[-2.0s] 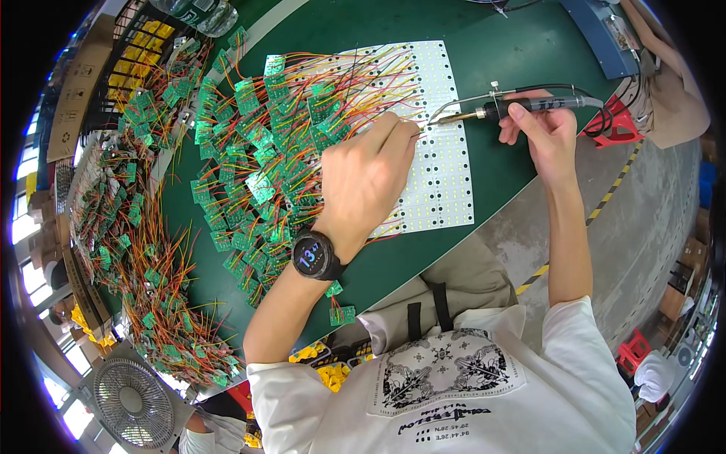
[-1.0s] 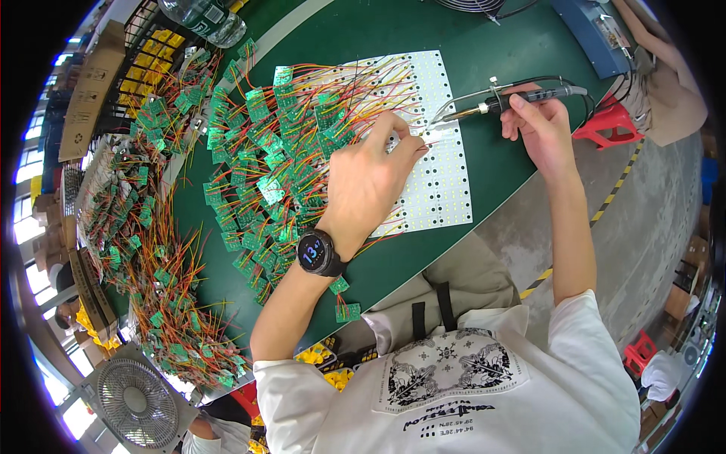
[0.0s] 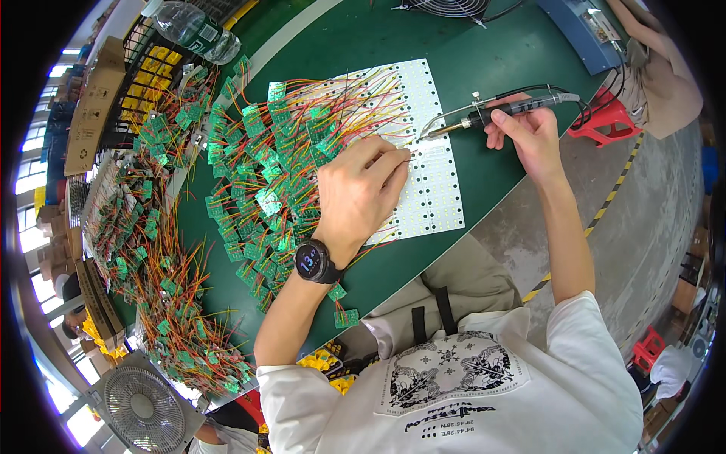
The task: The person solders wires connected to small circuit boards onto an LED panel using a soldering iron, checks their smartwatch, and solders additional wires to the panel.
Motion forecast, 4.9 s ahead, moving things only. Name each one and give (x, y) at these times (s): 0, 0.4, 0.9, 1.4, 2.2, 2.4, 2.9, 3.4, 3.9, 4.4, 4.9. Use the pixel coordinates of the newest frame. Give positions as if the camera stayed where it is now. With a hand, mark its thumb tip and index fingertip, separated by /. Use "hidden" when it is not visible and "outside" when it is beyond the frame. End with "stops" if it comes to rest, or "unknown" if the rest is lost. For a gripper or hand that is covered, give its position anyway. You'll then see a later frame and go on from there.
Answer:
soldering iron with solder feeder: (499, 111) (497, 113) (494, 116) (500, 113) (492, 93) (506, 85) (497, 80) (502, 85) (511, 87) (514, 94) (511, 95)
small green circuit board with wires: hidden hidden hidden hidden hidden hidden hidden hidden (330, 215) (405, 211) (403, 201)
left hand: (401, 161)/(403, 155) (397, 158)/(399, 152) (396, 158)/(399, 153) (399, 157)/(401, 152) (483, 255)/(453, 207) (488, 236)/(463, 191) (204, 325)/(193, 317) (184, 308)/(179, 306) (348, 203)/(346, 191) (406, 176)/(405, 169) (407, 147)/(410, 143)

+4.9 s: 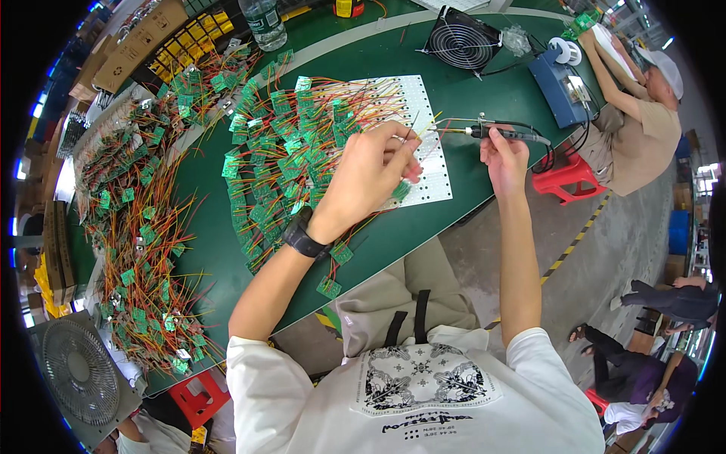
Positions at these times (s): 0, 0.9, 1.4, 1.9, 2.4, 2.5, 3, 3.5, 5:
soldering iron with solder feeder: (493, 133) (486, 132) (479, 133) (478, 133) (484, 130) stops
left hand: (414, 148)/(414, 148) (401, 150)/(398, 150) (400, 147)/(396, 147) (399, 147)/(396, 148) (400, 147)/(396, 148) (406, 148)/(401, 148) (421, 164)/(411, 163) (405, 153)/(405, 149) (401, 151)/(401, 149)
right hand: (494, 130)/(487, 126) (487, 130)/(482, 125) (480, 132)/(475, 126) (478, 133)/(474, 126) (487, 129)/(482, 124) (489, 128)/(482, 123) unknown

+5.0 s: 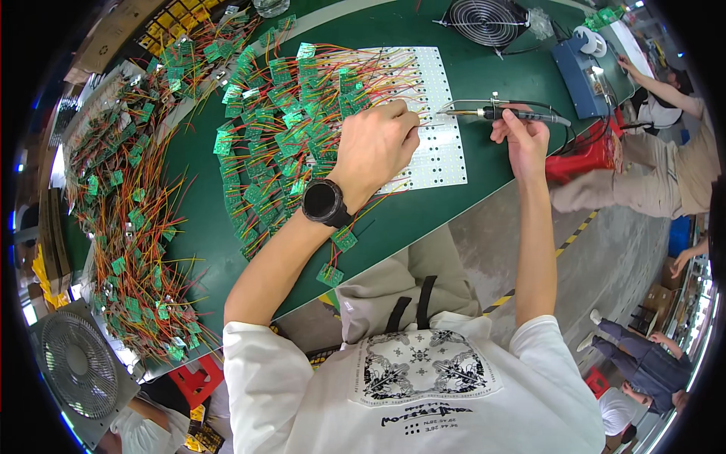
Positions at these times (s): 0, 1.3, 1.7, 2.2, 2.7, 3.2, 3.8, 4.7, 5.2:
small green circuit board with wires: hidden hidden (187, 242) (192, 253) (200, 289) (225, 309) (324, 240) hidden hidden
left hand: (412, 130)/(411, 127) (171, 229)/(162, 235) (190, 246)/(170, 241) (180, 260)/(188, 249) (210, 274)/(203, 273) (228, 294)/(221, 297) (310, 213)/(310, 198) (407, 121)/(407, 129) (427, 137)/(422, 134)

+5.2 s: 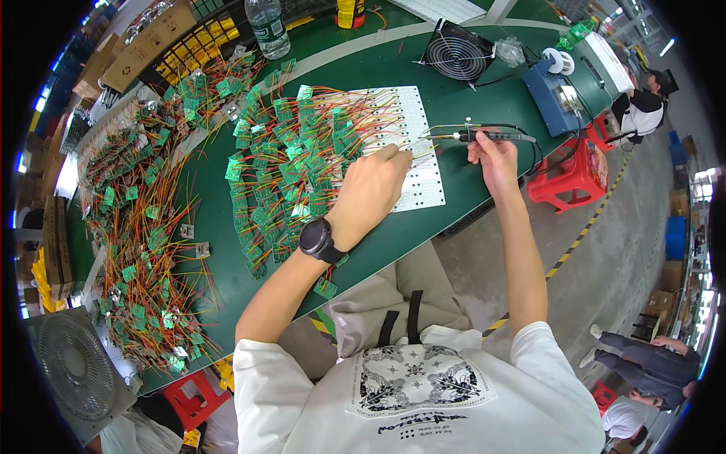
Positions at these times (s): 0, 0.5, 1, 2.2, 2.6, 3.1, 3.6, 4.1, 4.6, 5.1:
small green circuit board with wires: hidden (363, 172) (350, 168) (347, 164) (347, 164) (366, 167) hidden hidden hidden hidden
left hand: (408, 164)/(404, 162) (424, 183)/(414, 185) (406, 174)/(400, 173) (397, 170)/(398, 168) (397, 170)/(398, 168) (422, 187)/(416, 185) (405, 170)/(399, 170) stops
right hand: (479, 134)/(474, 130) (480, 136)/(475, 131) (478, 135)/(472, 130) (470, 144)/(465, 136) (472, 142)/(467, 135) (475, 140)/(470, 134) (472, 142)/(467, 137) stops

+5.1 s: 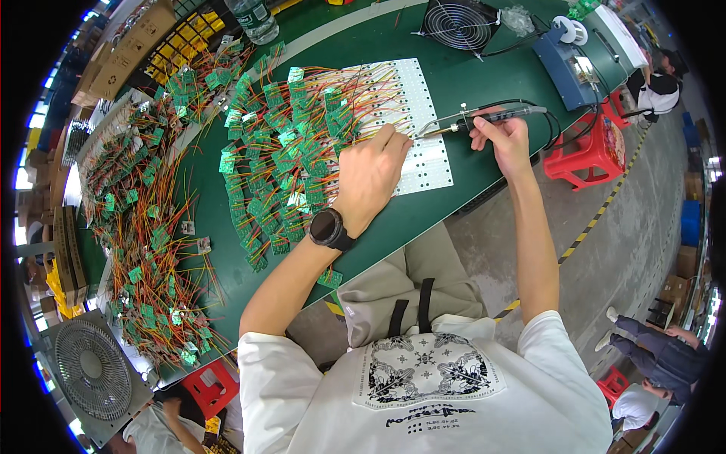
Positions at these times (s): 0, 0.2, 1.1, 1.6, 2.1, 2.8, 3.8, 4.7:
soldering iron with solder feeder: (481, 119) (482, 119) (479, 112) (486, 107) (489, 100) (492, 106) (493, 111) (498, 118)
small green circuit board with wires: hidden hidden hidden hidden hidden (189, 320) (403, 233) hidden
left hand: (406, 146)/(401, 146) (406, 146)/(401, 147) (413, 156)/(407, 139) (241, 279)/(227, 270) (178, 315)/(180, 321) (165, 325)/(166, 317) (398, 220)/(403, 208) (430, 167)/(432, 166)
right hand: (476, 121)/(474, 114) (480, 119)/(476, 112) (470, 111)/(466, 110) (476, 104)/(471, 102) (485, 101)/(478, 97) (489, 106)/(482, 101) (490, 110)/(485, 105) (496, 115)/(491, 109)

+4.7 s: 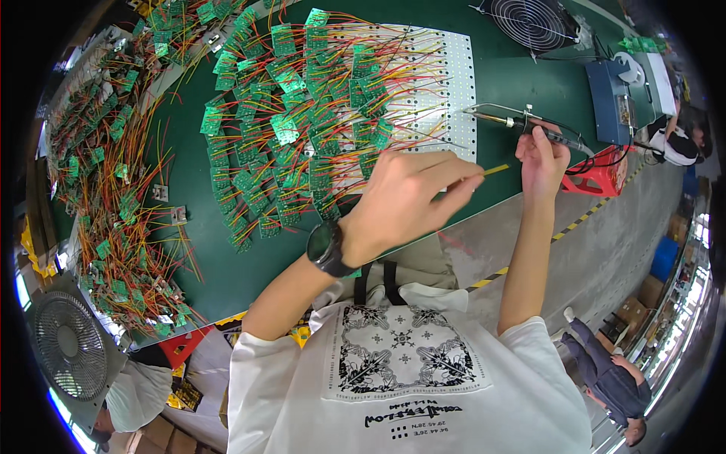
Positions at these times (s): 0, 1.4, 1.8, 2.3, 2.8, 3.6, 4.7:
soldering iron with solder feeder: (538, 131) (527, 147) (537, 143) (532, 138) (530, 137) (527, 146) (535, 140)
left hand: (466, 178)/(468, 177) (425, 150)/(429, 142) (426, 151)/(429, 142) (426, 202)/(426, 187) (419, 184)/(422, 178) (429, 157)/(433, 152) (424, 156)/(429, 150)
right hand: (536, 128)/(532, 118) (526, 146)/(524, 131) (535, 143)/(533, 127) (531, 138)/(527, 126) (531, 135)/(523, 125) (525, 144)/(521, 131) (530, 140)/(526, 126)

